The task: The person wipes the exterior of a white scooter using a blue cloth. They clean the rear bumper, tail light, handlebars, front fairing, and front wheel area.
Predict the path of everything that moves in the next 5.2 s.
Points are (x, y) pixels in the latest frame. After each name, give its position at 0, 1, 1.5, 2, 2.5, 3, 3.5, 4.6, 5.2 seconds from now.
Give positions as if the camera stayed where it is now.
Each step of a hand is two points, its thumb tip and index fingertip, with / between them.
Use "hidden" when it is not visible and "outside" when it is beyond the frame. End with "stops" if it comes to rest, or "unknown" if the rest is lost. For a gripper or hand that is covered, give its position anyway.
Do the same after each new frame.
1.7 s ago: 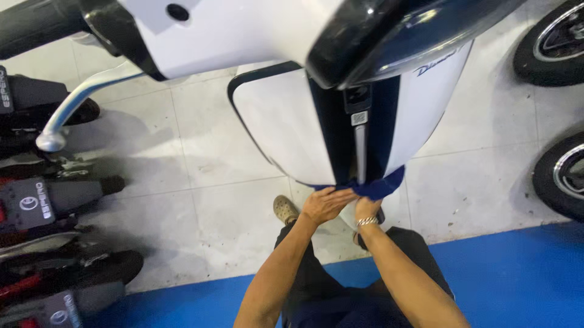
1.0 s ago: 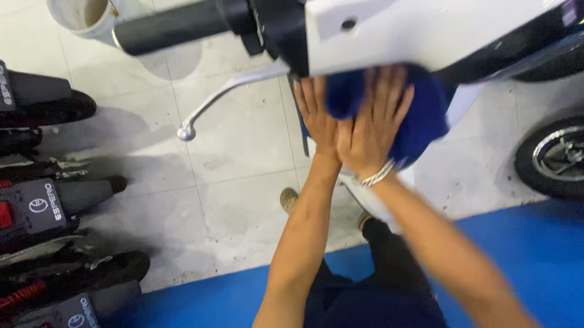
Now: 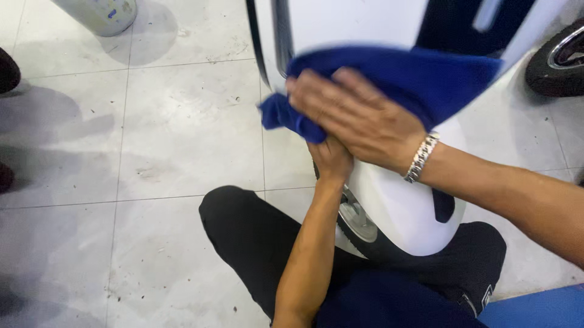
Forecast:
blue cloth: (388, 87) (420, 233) (405, 101) (375, 66) (380, 73) (357, 49) hidden hidden (362, 141)
left hand: (336, 120)/(311, 98) (460, 203)/(445, 206) (330, 68)/(327, 47) (321, 38)/(320, 24) (323, 41)/(321, 28) (286, 51)/(280, 26) (226, 52)/(216, 27) (222, 49)/(225, 40) (282, 78)/(274, 65)
right hand: (328, 120)/(291, 101) (451, 238)/(496, 187) (350, 93)/(388, 64) (369, 48)/(387, 46) (375, 54)/(388, 45) outside unknown

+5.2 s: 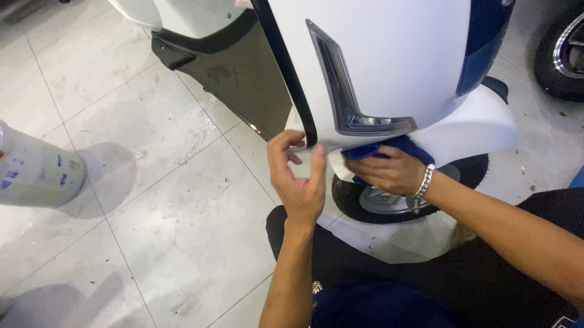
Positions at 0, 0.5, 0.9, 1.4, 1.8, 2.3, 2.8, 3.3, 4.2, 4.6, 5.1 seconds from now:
blue cloth: (388, 151) (406, 149) (406, 147) (410, 148) (410, 148) (410, 148) (410, 148) (287, 84) (445, 74) (443, 104) (431, 138)
left hand: (319, 144)/(303, 138) (324, 133)/(311, 133) (327, 133)/(311, 137) (329, 133)/(311, 139) (324, 133)/(312, 138) (323, 133)/(313, 137) (318, 135)/(308, 135) (326, 153)/(288, 105) (425, 164)/(420, 149) (514, 141)/(521, 126) (518, 162)/(510, 131)
right hand: (358, 172)/(348, 166) (356, 167)/(349, 164) (358, 166)/(350, 165) (358, 167)/(349, 165) (358, 167)/(349, 166) (357, 166)/(349, 165) (363, 169)/(350, 168) (293, 119)/(301, 100) (444, 49)/(472, 25) (457, 56)/(456, 54) (445, 127)/(447, 118)

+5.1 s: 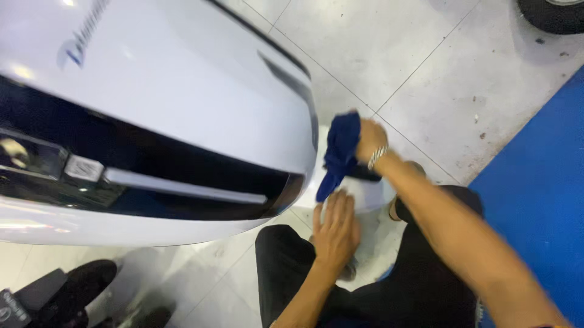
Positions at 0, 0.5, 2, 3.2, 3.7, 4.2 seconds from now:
blue cloth: (339, 153) (334, 223) (131, 127) (276, 135) (311, 105) (300, 93)
left hand: (351, 216)/(347, 195) (311, 235)/(304, 228) (82, 43)/(48, 45) (300, 110)/(278, 116) (296, 90)/(282, 95) (282, 88)/(272, 92)
right hand: (350, 142)/(354, 131) (351, 208)/(350, 191) (97, 38)/outside (298, 101)/(277, 78) (299, 103)/(285, 107) (291, 90)/(280, 93)

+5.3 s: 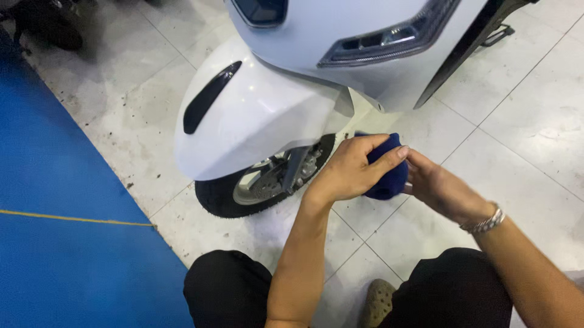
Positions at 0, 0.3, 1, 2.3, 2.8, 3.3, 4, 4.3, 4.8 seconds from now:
blue cloth: (385, 169) (374, 180) (366, 127) (166, 175) (192, 152) (242, 96) (351, 160) (345, 191) (240, 90)
left hand: (405, 163)/(390, 162) (364, 141)/(351, 136) (352, 215)/(346, 195) (142, 182)/(138, 181) (152, 149)/(150, 131) (284, 107)/(237, 77) (357, 125)/(356, 126) (348, 171)/(348, 165) (227, 69)/(225, 57)
right hand: (408, 175)/(387, 153) (410, 161)/(408, 139) (359, 146)/(367, 125) (166, 164)/(167, 161) (213, 138)/(219, 153) (295, 127)/(295, 130) (351, 143)/(349, 150) (351, 185)/(350, 188) (277, 175)/(283, 161)

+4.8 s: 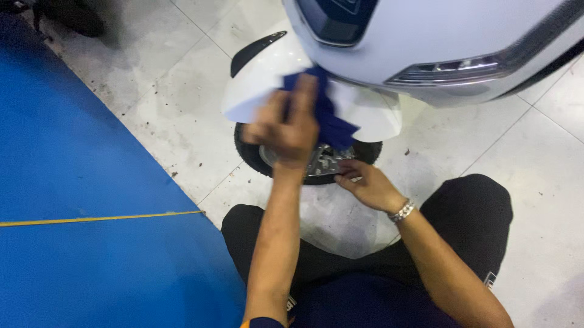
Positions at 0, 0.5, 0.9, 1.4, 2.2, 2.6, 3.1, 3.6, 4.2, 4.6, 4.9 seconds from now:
blue cloth: (318, 109) (221, 89) (270, 194) (269, 196) (364, 175) (362, 257) (492, 227) (421, 162) (421, 223) (354, 287) (395, 274)
scooter front wheel with white fender: (308, 109) (307, 105) (329, 141) (338, 160) (389, 197) (394, 200) stops
left hand: (303, 88)/(304, 78) (221, 63)/(217, 58) (249, 174)/(239, 169) (260, 178)/(249, 165) (415, 205)/(408, 158) (379, 296)/(397, 287) (491, 249)/(479, 213) (381, 198)/(373, 177) (381, 201)/(372, 178) (349, 208)/(348, 192) (360, 257)/(365, 232)
right hand: (338, 179)/(340, 162) (306, 161)/(318, 145) (326, 212)/(316, 193) (374, 231)/(346, 211) (432, 229)/(413, 209) (436, 229)/(418, 226) (449, 235)/(513, 221) (410, 186)/(421, 144) (410, 240)/(427, 215) (378, 289)/(361, 280) (424, 253)/(411, 240)

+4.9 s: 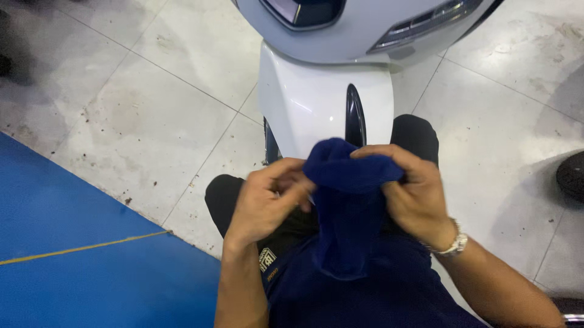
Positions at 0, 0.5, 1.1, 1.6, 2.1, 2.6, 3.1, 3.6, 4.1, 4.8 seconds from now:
blue cloth: (349, 196) (367, 173) (331, 107) (307, 86) (309, 73) (286, 164) (286, 118) (265, 104) (270, 145) (310, 171)
scooter front wheel with white fender: (327, 114) (327, 114) (327, 114) (326, 140) (340, 129) stops
left hand: (315, 189)/(316, 170) (234, 139)/(229, 131) (319, 108)/(282, 72) (287, 49)/(268, 28) (271, 75)/(257, 56) (290, 169)/(267, 152) (301, 126)/(272, 107) (264, 110)/(252, 89) (278, 165)/(279, 151) (304, 151)/(309, 167)
right hand: (369, 169)/(355, 161) (493, 103)/(465, 99) (363, 112)/(374, 73) (347, 81)/(352, 71) (284, 147)/(275, 116) (298, 235)/(281, 210) (316, 217)/(304, 196) (316, 213)/(307, 197) (313, 211)/(307, 197) (315, 214)/(310, 190)

